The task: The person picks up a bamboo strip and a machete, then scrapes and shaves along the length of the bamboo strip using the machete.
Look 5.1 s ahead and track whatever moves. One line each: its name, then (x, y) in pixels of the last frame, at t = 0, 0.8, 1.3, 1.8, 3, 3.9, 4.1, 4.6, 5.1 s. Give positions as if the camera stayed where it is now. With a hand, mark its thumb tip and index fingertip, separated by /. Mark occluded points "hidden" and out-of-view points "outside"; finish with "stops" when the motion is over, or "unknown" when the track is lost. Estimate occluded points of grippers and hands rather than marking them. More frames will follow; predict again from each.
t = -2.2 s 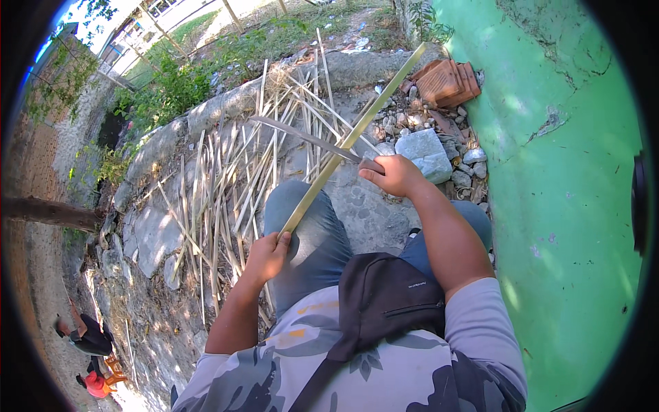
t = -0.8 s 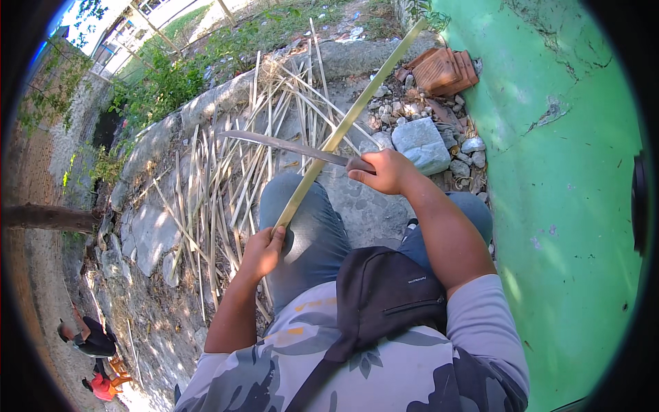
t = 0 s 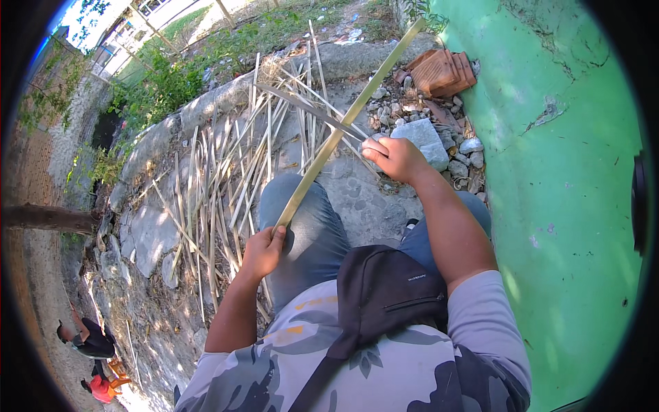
machete with wooden handle: (323, 116) (300, 155) (290, 178) (299, 163) (310, 143) (299, 160) (302, 151) (298, 164) (308, 141)
right hand: (363, 156)/(380, 158) (353, 179)/(375, 172) (345, 189)/(365, 178) (350, 185)/(369, 175) (354, 173)/(372, 169) (349, 183)/(368, 174) (352, 177)/(372, 171) (349, 185)/(366, 176) (354, 172)/(374, 168)

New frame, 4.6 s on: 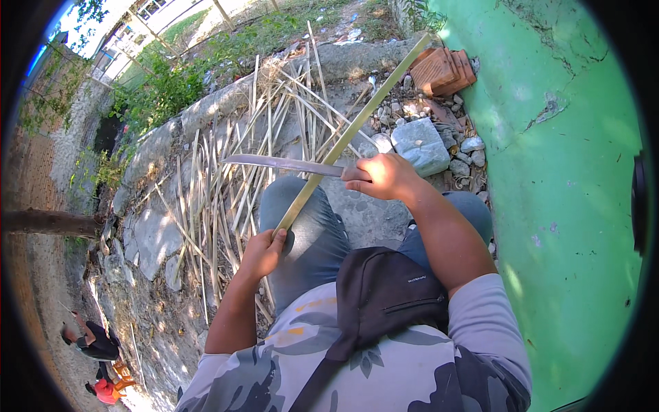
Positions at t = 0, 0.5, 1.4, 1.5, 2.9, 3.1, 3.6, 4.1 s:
machete with wooden handle: (299, 166) (308, 143) (309, 142) (302, 153) (325, 121) (303, 154) (316, 135) (321, 123)
right hand: (350, 186)/(367, 177) (355, 173)/(375, 169) (354, 174)/(371, 168) (350, 179)/(368, 170) (360, 159)/(374, 159) (350, 178)/(368, 173) (356, 167)/(374, 166) (358, 161)/(374, 162)

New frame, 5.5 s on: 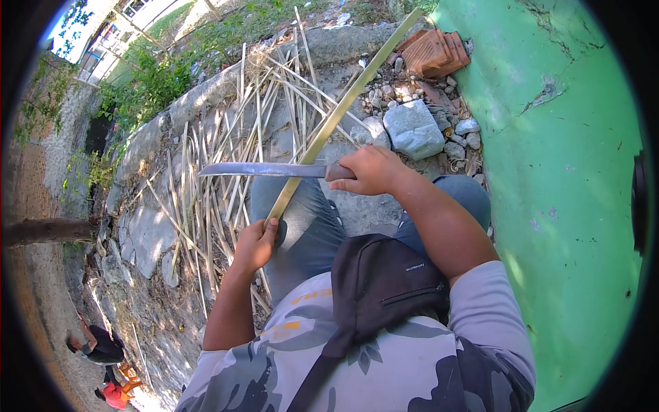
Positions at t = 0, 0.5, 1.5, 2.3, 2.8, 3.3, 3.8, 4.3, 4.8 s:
machete with wooden handle: (280, 170) (294, 138) (285, 150) (286, 152) (285, 151) (286, 152) (297, 130) (306, 115) (279, 159)
right hand: (333, 187)/(353, 174) (343, 162)/(358, 157) (338, 173)/(357, 165) (338, 174)/(358, 163) (337, 174)/(354, 165) (337, 173)/(358, 165) (344, 160)/(363, 154) (348, 150)/(364, 149) (337, 176)/(354, 166)

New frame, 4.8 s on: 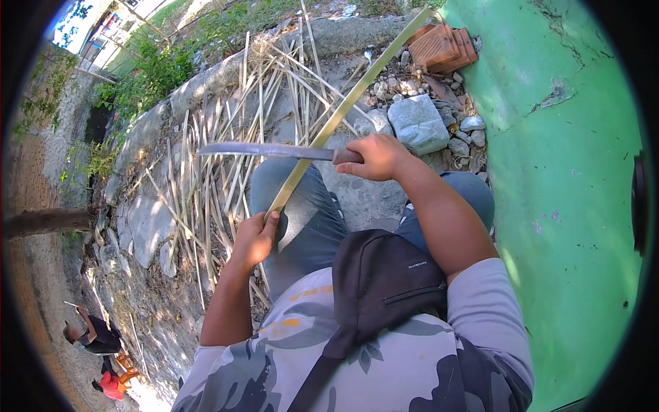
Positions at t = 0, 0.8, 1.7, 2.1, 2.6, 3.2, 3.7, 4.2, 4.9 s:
machete with wooden handle: (281, 150) (291, 133) (306, 114) (299, 119) (292, 130) (281, 154) (294, 135) (300, 123) (297, 122)
right hand: (340, 169)/(358, 159) (344, 158)/(364, 152) (348, 148)/(367, 147) (345, 153)/(361, 148) (344, 156)/(363, 152) (337, 173)/(356, 162) (341, 162)/(361, 156) (346, 154)/(368, 150) (345, 154)/(367, 150)

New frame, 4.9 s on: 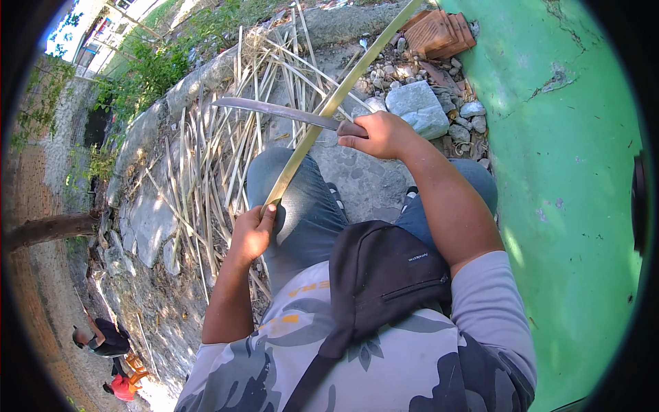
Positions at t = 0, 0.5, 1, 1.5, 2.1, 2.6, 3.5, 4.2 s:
machete with wooden handle: (291, 113) (294, 114) (294, 115) (289, 129) (291, 117) (286, 131) (297, 116) (289, 127)
left hand: (272, 204)/(270, 220) (272, 204)/(270, 221) (271, 204)/(269, 223) (271, 205)/(269, 223) (272, 207)/(272, 222) (272, 207)/(269, 223) (281, 209)/(271, 223) (285, 213)/(273, 221)
right hand: (341, 144)/(364, 138) (341, 145)/(362, 138) (341, 146)/(359, 138) (338, 152)/(357, 142) (346, 141)/(366, 134) (344, 155)/(363, 145) (360, 152)/(365, 144) (363, 157)/(363, 145)

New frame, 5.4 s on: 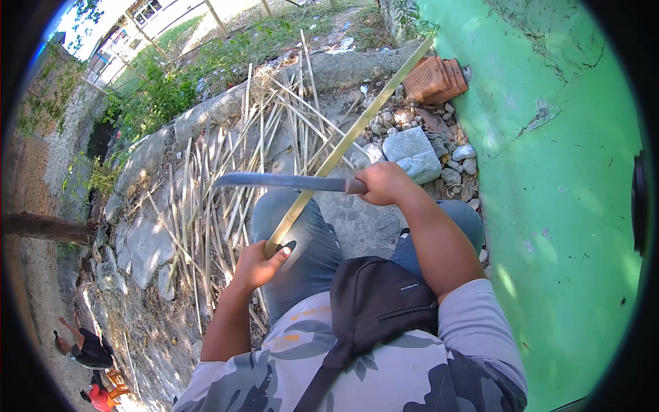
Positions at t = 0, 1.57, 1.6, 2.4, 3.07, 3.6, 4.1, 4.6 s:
machete with wooden handle: (291, 181) (314, 148) (308, 158) (290, 183) (289, 179) (289, 182) (297, 164) (305, 152)

